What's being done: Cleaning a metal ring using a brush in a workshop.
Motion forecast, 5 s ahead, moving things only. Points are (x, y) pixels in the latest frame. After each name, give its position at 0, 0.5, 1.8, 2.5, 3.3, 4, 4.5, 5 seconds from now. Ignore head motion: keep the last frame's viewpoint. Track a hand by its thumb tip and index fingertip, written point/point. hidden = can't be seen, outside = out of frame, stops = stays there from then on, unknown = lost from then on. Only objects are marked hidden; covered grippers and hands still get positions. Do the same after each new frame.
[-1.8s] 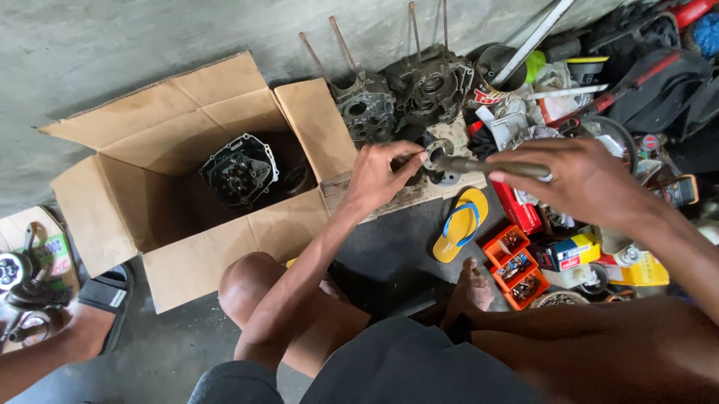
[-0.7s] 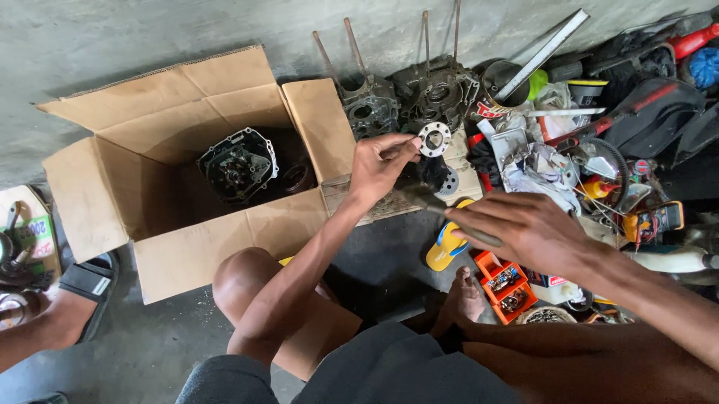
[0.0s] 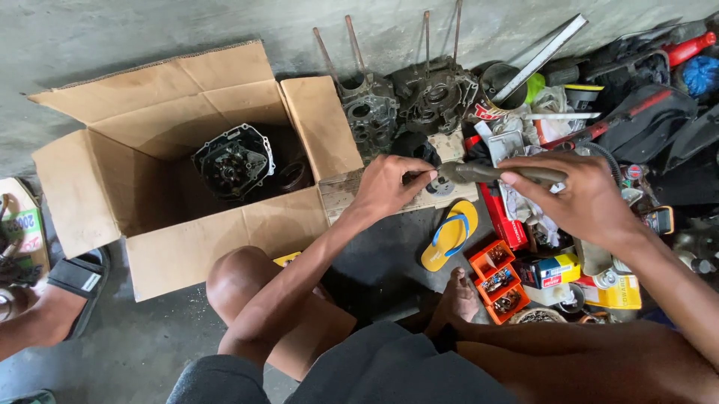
perforated metal ring: (443, 180) (446, 165) (448, 172) (435, 150) (443, 159) (447, 157) (433, 136) (449, 168)
dirty paintbrush: (500, 174) (503, 162) (498, 185) (487, 176) (482, 193) (505, 164) (454, 212) (508, 181)
left hand: (432, 173)/(435, 171) (426, 170)/(430, 162) (430, 173)/(433, 171) (421, 156)/(422, 146) (427, 161)/(429, 154) (426, 164)/(429, 154) (415, 143)/(417, 136) (433, 168)/(436, 161)
right hand: (511, 184)/(505, 172) (508, 177)/(502, 157) (505, 198)/(489, 180) (492, 192)/(484, 172) (494, 217)/(478, 191) (511, 182)/(503, 158) (470, 230)/(449, 212) (524, 197)/(509, 172)

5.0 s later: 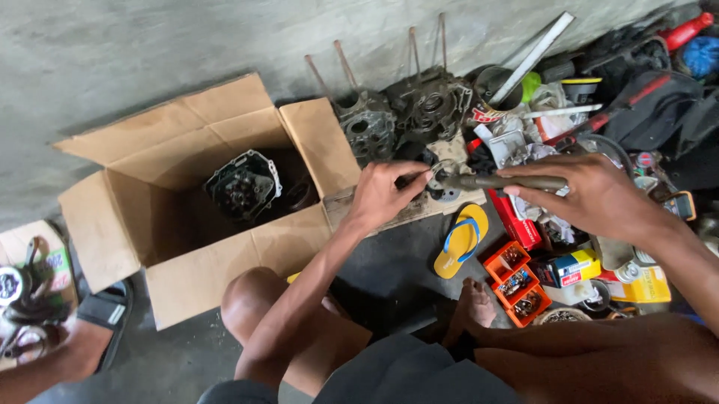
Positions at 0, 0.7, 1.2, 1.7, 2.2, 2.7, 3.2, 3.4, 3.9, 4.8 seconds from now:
perforated metal ring: (444, 174) (426, 152) (432, 155) (443, 183) (442, 171) (423, 148) (425, 148) (439, 171) stops
dirty paintbrush: (501, 182) (467, 178) (451, 230) (500, 177) (514, 152) (446, 195) (455, 241) (478, 205) (520, 143) (487, 193)
left hand: (428, 175)/(430, 169) (410, 160)/(411, 155) (416, 160)/(419, 153) (430, 180)/(431, 174) (427, 175)/(426, 167) (406, 156)/(408, 151) (409, 157)/(411, 151) (425, 173)/(426, 168) stops
right hand: (518, 195)/(501, 172) (484, 199)/(468, 182) (462, 245)/(442, 231) (517, 189)/(502, 170) (520, 167)/(514, 146) (494, 215)/(449, 202) (464, 253)/(444, 239) (479, 219)/(455, 202) (528, 156)/(525, 135) (501, 207)/(481, 184)

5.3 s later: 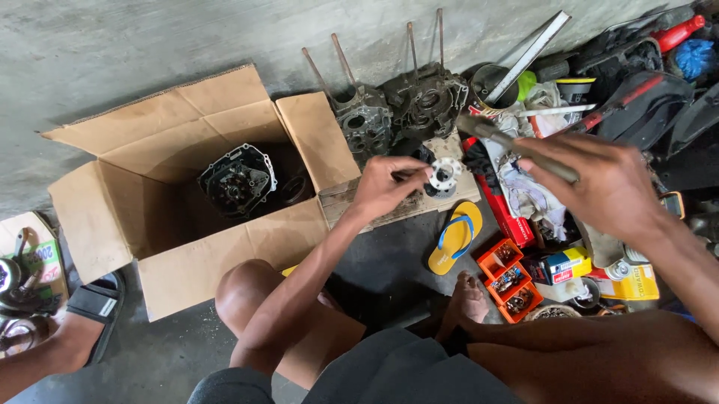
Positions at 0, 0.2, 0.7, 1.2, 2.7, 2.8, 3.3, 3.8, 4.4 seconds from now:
perforated metal ring: (444, 174) (430, 155) (433, 154) (442, 181) (442, 168) (439, 159) (428, 144) (439, 157) (442, 168)
dirty paintbrush: (517, 147) (485, 173) (454, 209) (517, 147) (512, 147) (502, 158) (454, 214) (474, 192) (514, 144)
left hand: (427, 177)/(430, 169) (416, 159)/(417, 151) (413, 159)/(418, 153) (429, 180)/(432, 174) (426, 172)/(429, 163) (420, 165)/(421, 157) (412, 149)/(414, 143) (425, 162)/(424, 156) (428, 171)/(427, 162)
right hand: (526, 164)/(520, 140) (499, 195)/(483, 173) (471, 224)/(447, 202) (528, 167)/(522, 145) (521, 165)/(515, 141) (513, 172)/(501, 153) (468, 226)/(447, 209) (489, 216)/(471, 186) (522, 170)/(520, 145)

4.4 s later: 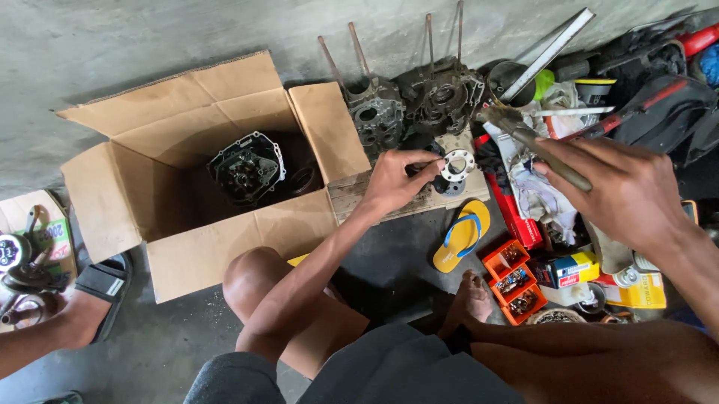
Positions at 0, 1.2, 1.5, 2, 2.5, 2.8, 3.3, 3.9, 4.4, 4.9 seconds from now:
perforated metal ring: (456, 165) (453, 166) (457, 166) (442, 143) (457, 160) (458, 176) (445, 151) (456, 159) (457, 174) (459, 177)
dirty paintbrush: (534, 144) (517, 172) (526, 151) (467, 209) (500, 183) (538, 148) (478, 186) (480, 208) (498, 186) (528, 152)
left hand: (442, 167)/(441, 158) (436, 166)/(438, 158) (439, 170)/(440, 160) (428, 150)/(428, 142) (441, 163)/(439, 157) (444, 174)/(446, 167) (432, 155)/(432, 148) (441, 160)/(442, 157) (439, 171)/(446, 167) (445, 176)/(446, 170)
right hand: (541, 170)/(540, 145) (530, 190)/(518, 167) (534, 174)/(527, 150) (482, 231)/(462, 204) (514, 196)/(498, 174) (549, 165)/(543, 145) (496, 217)/(477, 193) (485, 227)/(467, 203) (509, 199)/(492, 178) (529, 170)/(522, 147)

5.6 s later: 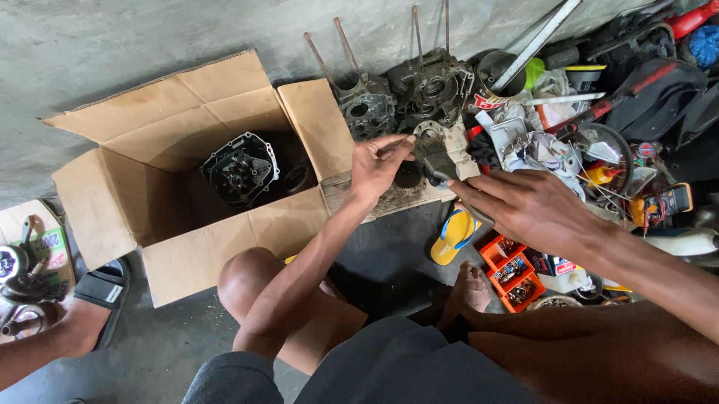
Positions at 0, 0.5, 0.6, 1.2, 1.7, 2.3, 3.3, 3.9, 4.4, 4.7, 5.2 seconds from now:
perforated metal ring: (428, 136) (436, 141) (439, 151) (446, 168) (443, 147) (449, 162) (461, 175) (476, 159) (472, 156) (471, 159) (462, 154)
dirty paintbrush: (452, 181) (465, 206) (473, 195) (542, 131) (510, 140) (512, 150) (508, 186) (537, 158) (534, 157) (530, 162) (523, 163)
left hand: (414, 143)/(413, 136) (420, 145)/(421, 138) (423, 154)/(426, 147) (430, 168)/(433, 163) (425, 151)/(427, 147) (431, 159)/(432, 161) (441, 182)/(442, 189) (454, 181)/(457, 169) (452, 171)/(454, 161) (455, 174)/(452, 163) (447, 164)/(445, 152)
right hand: (493, 200)/(454, 184) (471, 226)/(453, 205) (479, 208)/(462, 193) (543, 141)/(543, 125) (499, 175)/(477, 141) (472, 194)/(470, 158) (484, 185)/(478, 179) (489, 152)/(488, 152) (488, 152)/(486, 152) (488, 153)/(487, 154) (481, 160)/(480, 163)

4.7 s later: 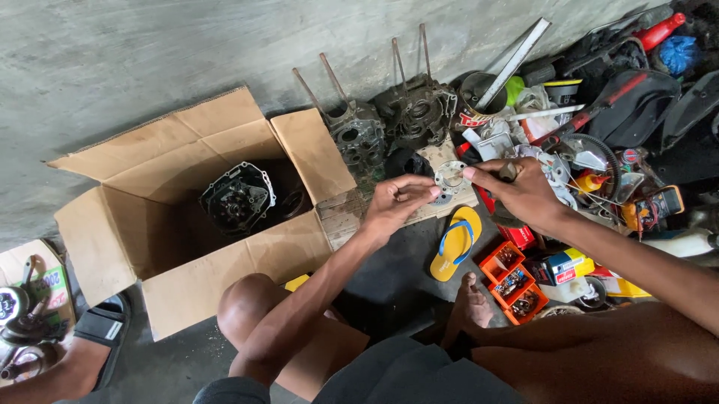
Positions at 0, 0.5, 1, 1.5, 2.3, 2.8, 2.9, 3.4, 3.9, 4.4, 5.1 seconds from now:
perforated metal ring: (452, 176) (444, 172) (446, 173) (419, 159) (427, 169) (423, 161) (419, 158) (426, 165) (415, 152) stops
dirty paintbrush: (506, 176) (499, 178) (499, 178) (505, 170) (494, 149) (501, 135) (507, 132) (487, 150) (501, 143) stops
left hand: (439, 191)/(436, 181) (430, 182)/(429, 171) (431, 182)/(432, 179) (407, 168)/(406, 161) (416, 175)/(414, 168) (407, 169)/(407, 163) (404, 165)/(405, 162) (412, 170)/(411, 163) (402, 162)/(400, 157) stops
right hand: (467, 171)/(466, 171) (461, 177)/(460, 180) (463, 175)/(459, 179) (489, 176)/(486, 153) (513, 142)/(504, 140) (518, 123)/(513, 127) (522, 121)/(518, 126) (506, 142)/(494, 142) (521, 137)/(514, 130) (509, 141)/(504, 134) (507, 142)/(507, 130)

